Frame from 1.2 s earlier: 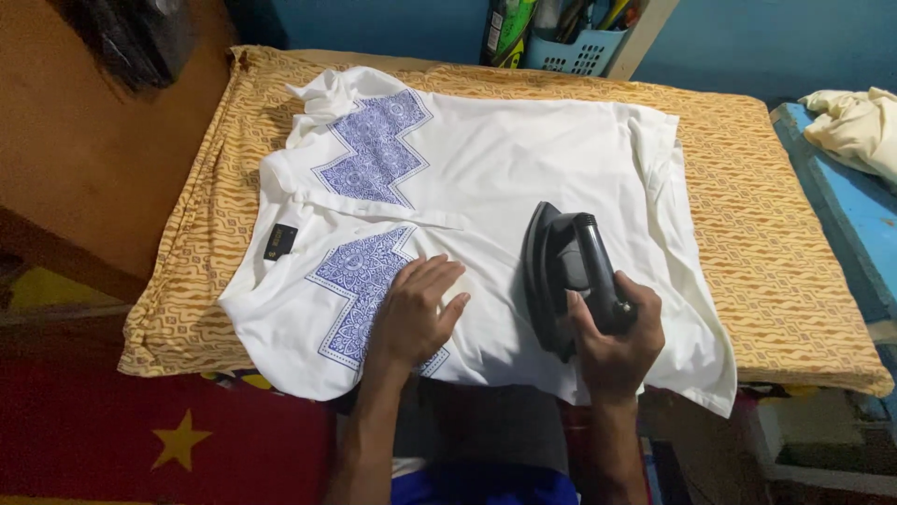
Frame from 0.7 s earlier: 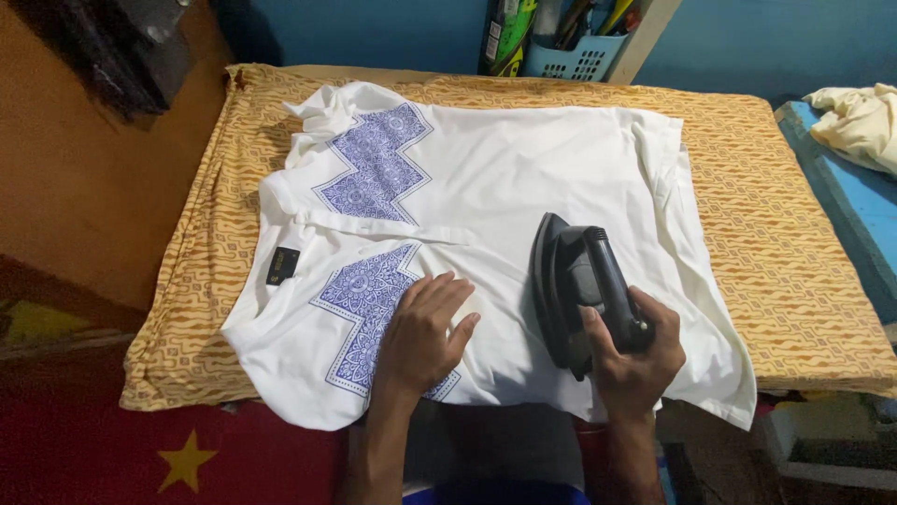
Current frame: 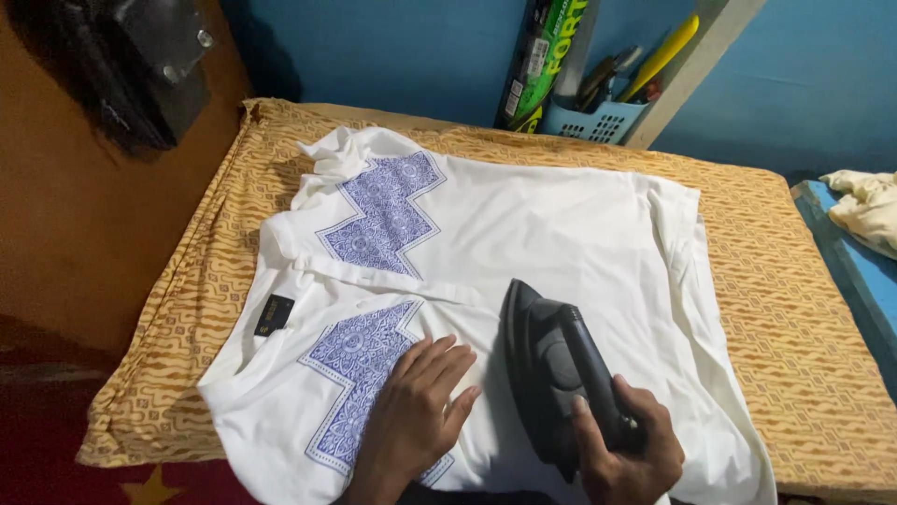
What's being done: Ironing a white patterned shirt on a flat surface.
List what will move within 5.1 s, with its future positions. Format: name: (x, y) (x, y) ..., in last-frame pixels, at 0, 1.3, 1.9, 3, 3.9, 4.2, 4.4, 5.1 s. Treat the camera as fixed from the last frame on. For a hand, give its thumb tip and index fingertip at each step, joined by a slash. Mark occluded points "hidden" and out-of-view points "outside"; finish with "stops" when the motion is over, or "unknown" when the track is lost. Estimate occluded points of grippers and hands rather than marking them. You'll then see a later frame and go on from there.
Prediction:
black clothes iron: (563, 376) (617, 371) (585, 384) (576, 382) (636, 382) (561, 384) (563, 388) (616, 390)
right hand: (579, 402)/(618, 384) (627, 392)/(668, 387) (606, 413)/(653, 405) (596, 411)/(640, 403) (652, 402)/(694, 404) (580, 410)/(624, 396) (576, 409)/(617, 397) (632, 415)/(677, 412)

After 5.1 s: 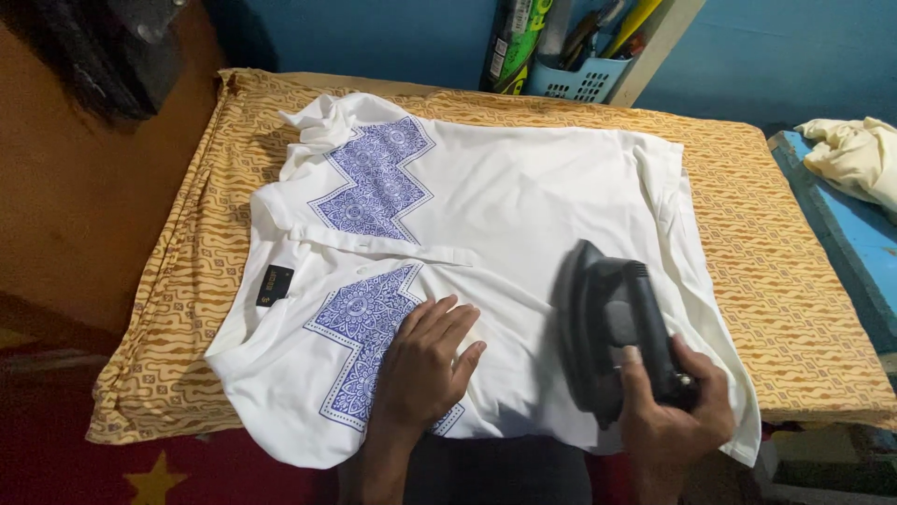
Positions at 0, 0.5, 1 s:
black clothes iron: (617, 331) (570, 329) (648, 337)
right hand: (632, 353)/(675, 346) (584, 350)/(625, 336) (662, 351)/(702, 349)

